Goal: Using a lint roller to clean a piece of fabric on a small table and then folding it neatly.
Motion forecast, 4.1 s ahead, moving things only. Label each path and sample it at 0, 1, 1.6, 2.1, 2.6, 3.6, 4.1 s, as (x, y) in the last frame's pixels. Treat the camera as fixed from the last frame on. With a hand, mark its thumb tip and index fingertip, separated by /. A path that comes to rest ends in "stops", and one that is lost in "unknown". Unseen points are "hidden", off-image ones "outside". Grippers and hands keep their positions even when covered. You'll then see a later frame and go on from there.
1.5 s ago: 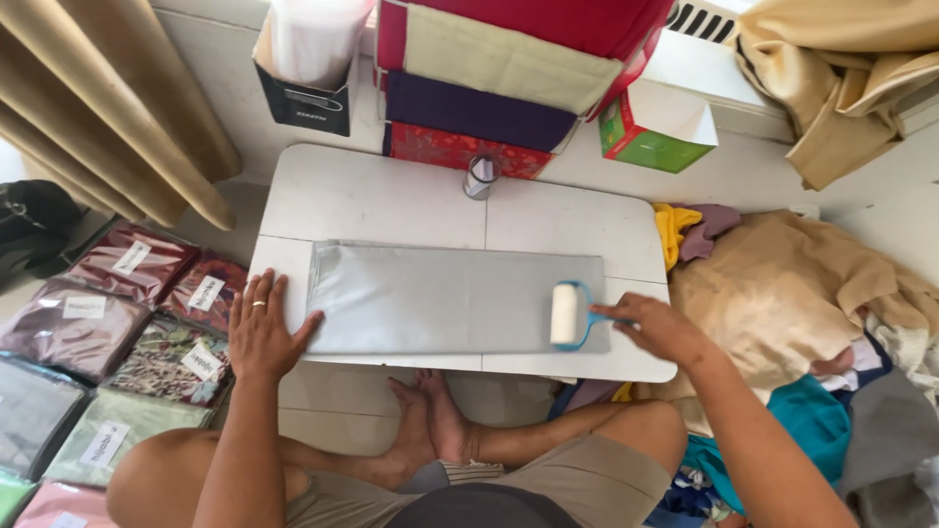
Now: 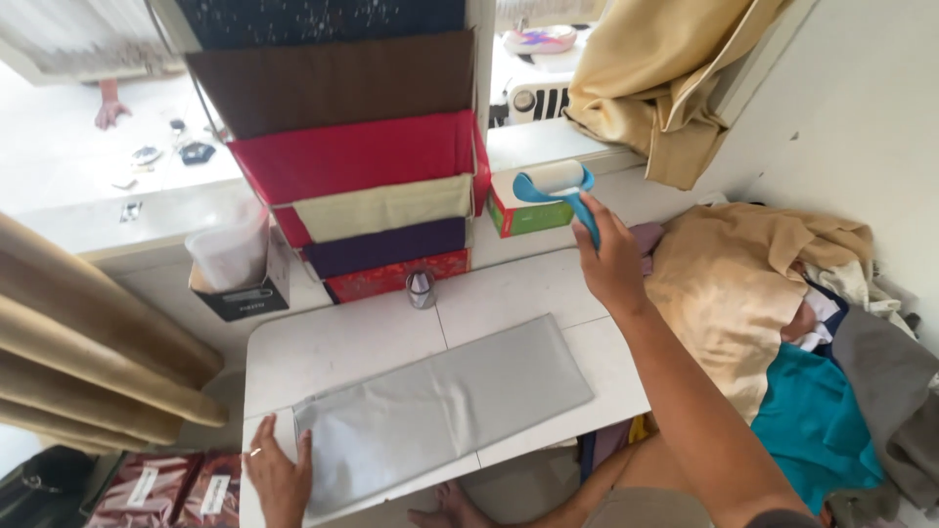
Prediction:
blue lint roller: (560, 191) (536, 205) (536, 205) (536, 205) (536, 205) (536, 205) (573, 178)
silver-grey fabric: (445, 409) (463, 407) (443, 363) (446, 409) stops
left hand: (307, 434)/(273, 416) (327, 410)/(339, 386) (294, 392)/(296, 376) (331, 500)/(336, 485) (392, 444)/(369, 406) (380, 437)/(359, 391) (370, 524)/(358, 472)
right hand: (574, 227)/(578, 198) (526, 349)/(520, 333) (551, 311)/(544, 300) (584, 406)/(571, 390) (508, 399)/(510, 356) (529, 240)/(547, 221) (591, 225)/(597, 186)

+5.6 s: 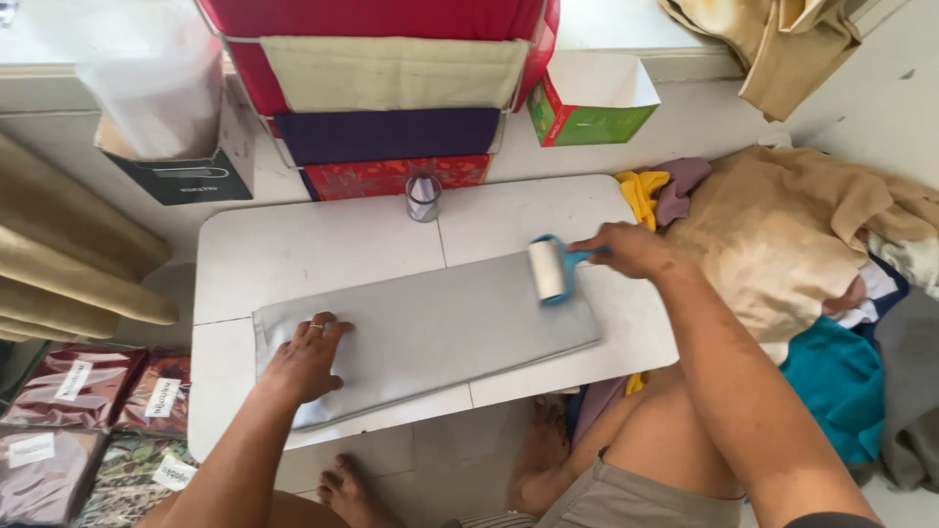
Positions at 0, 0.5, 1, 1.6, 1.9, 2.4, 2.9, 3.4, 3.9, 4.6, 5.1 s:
blue lint roller: (558, 268) (579, 260) (556, 267) (555, 265) (484, 285) (538, 307) (490, 316) (521, 320) (574, 324) (454, 356) (304, 397)
left hand: (338, 386)/(346, 330) (325, 372)/(329, 334) (325, 376)/(325, 338) (325, 380)/(326, 339) (328, 384)/(326, 339) (326, 401)/(324, 340) (323, 412)/(326, 343) (321, 416)/(326, 342) (319, 416)/(324, 344) (295, 375)/(299, 351) (254, 369)/(267, 341)
right hand: (591, 258)/(570, 250) (608, 263)/(597, 252) (584, 273)/(587, 266) (586, 276)/(583, 266) (523, 287)/(507, 270) (576, 306)/(547, 293) (535, 318)/(508, 305) (561, 321)/(535, 306) (612, 323)/(581, 311) (484, 351)/(463, 343) (325, 396)/(312, 390)

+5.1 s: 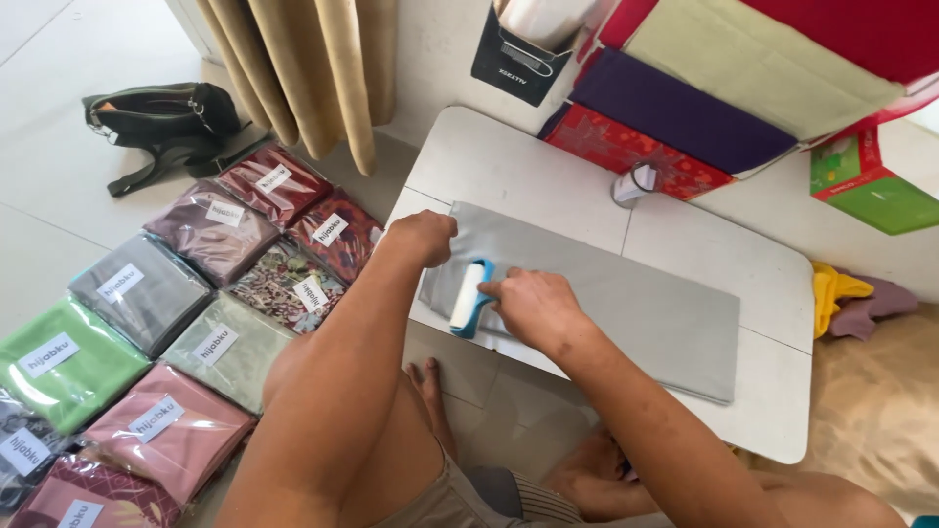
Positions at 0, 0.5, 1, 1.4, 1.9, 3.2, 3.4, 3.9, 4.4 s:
blue lint roller: (474, 296) (457, 290) (612, 270) (480, 228) (488, 219) (717, 333) (730, 296) outside (929, 193)
left hand: (436, 251)/(452, 234) (438, 248)/(454, 235) (442, 246)/(455, 230) (437, 219)/(444, 185) (475, 215)/(479, 191) (478, 276)/(493, 233) (478, 278)/(490, 242) (491, 272)/(491, 244) (484, 274)/(489, 240)
right hand: (494, 306)/(481, 294) (493, 300)/(477, 283) (645, 277)/(627, 265) (511, 232)/(490, 220) (516, 235)/(497, 215) (739, 359)/(736, 346) (751, 324)/(747, 318) outside outside

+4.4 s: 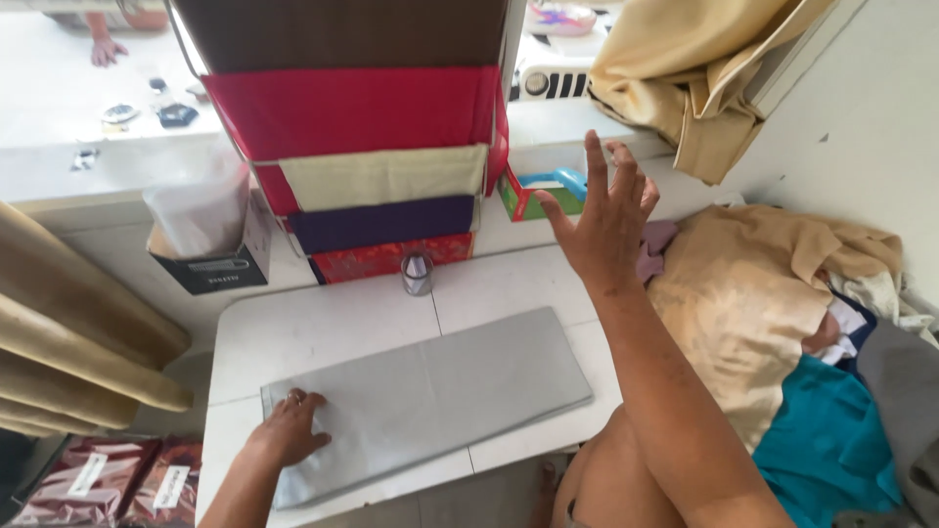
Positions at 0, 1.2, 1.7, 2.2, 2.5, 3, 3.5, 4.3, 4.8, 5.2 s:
blue lint roller: (558, 182) (558, 182) (558, 182) (558, 182) (558, 182) (558, 182) (558, 182) (558, 182) (567, 145) (516, 359)
silver-grey fabric: (428, 403) (430, 400) (511, 397) (455, 418) (459, 409) (460, 412) (460, 412) (457, 371) (449, 383) (449, 383)
left hand: (327, 436)/(321, 401) (460, 359)/(424, 340) (511, 359)/(496, 340) (396, 389)/(388, 386) (398, 417)/(368, 383) (452, 450)/(434, 412) (459, 441)/(431, 382) (453, 404)/(410, 360) (438, 420)/(411, 382) (434, 448)/(397, 390)
right hand: (537, 196)/(585, 146) (554, 342)/(558, 332) (556, 325)/(557, 316) (408, 395)/(409, 372) (457, 378)/(457, 360) (522, 446)/(509, 412) (468, 410)/(480, 357) (469, 271)/(472, 249) (589, 192)/(592, 154) (537, 349)/(528, 338)

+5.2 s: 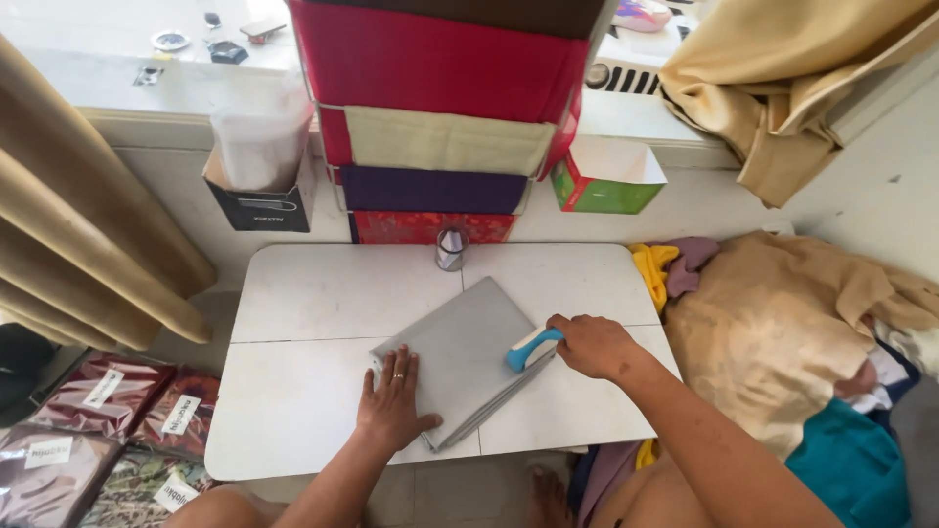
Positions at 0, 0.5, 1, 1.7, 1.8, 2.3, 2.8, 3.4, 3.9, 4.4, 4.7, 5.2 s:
blue lint roller: (534, 346) (509, 322) (501, 300) (537, 340) (517, 349) (553, 342) (550, 339) (450, 413) (446, 390) (473, 307) (429, 337) (425, 346)
left hand: (439, 418)/(411, 356) (438, 418)/(409, 350) (437, 419)/(409, 353) (448, 424)/(409, 354) (451, 428)/(410, 354) (454, 433)/(410, 354) (453, 433)/(409, 355) (378, 404)/(371, 354) (375, 401)/(363, 356) (369, 394)/(354, 353) (357, 381)/(350, 342) (347, 381)/(348, 340)
right hand: (560, 339)/(551, 326) (528, 305)/(512, 295) (526, 302)/(513, 290) (559, 343)/(546, 328) (548, 355)/(530, 331) (585, 329)/(559, 323) (585, 325)/(560, 318) (489, 394)/(463, 387) (476, 370)/(450, 363) (497, 290)/(475, 283) (452, 315)/(429, 309) (449, 331)/(425, 329)

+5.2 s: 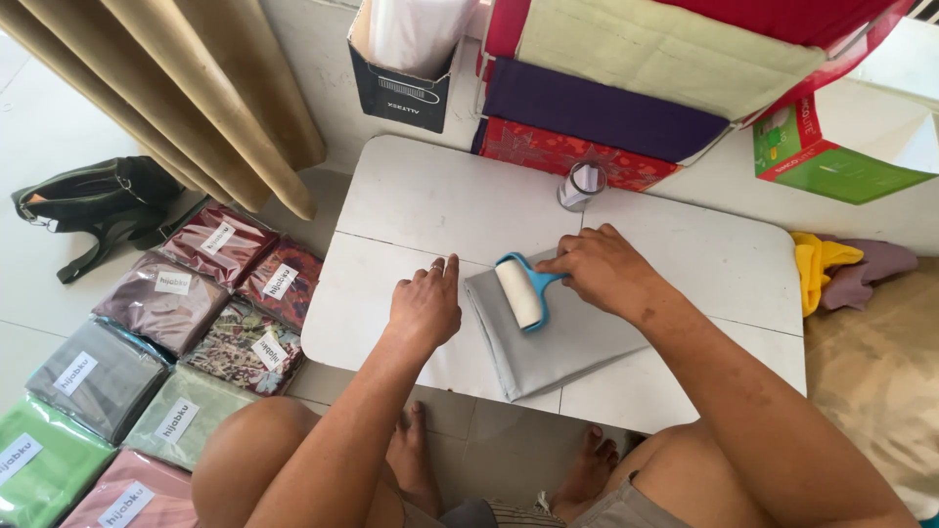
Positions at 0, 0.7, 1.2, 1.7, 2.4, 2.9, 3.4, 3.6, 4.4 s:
blue lint roller: (527, 289) (497, 293) (499, 297) (532, 369) (616, 346) (661, 314) (611, 256) (642, 303) outside
left hand: (442, 305)/(450, 262) (443, 308)/(447, 266) (442, 307)/(449, 267) (483, 306)/(512, 274) (514, 387)/(516, 310) (529, 359)/(527, 307) (519, 376)/(526, 307) (523, 369)/(526, 307) (508, 300)/(502, 250)
right hand: (563, 284)/(537, 275) (515, 331)/(507, 307) (520, 336)/(514, 316) (545, 400)/(544, 378) (671, 339)/(639, 341) (705, 327)/(678, 307) (644, 283)/(627, 261) (675, 325)/(657, 302) outside

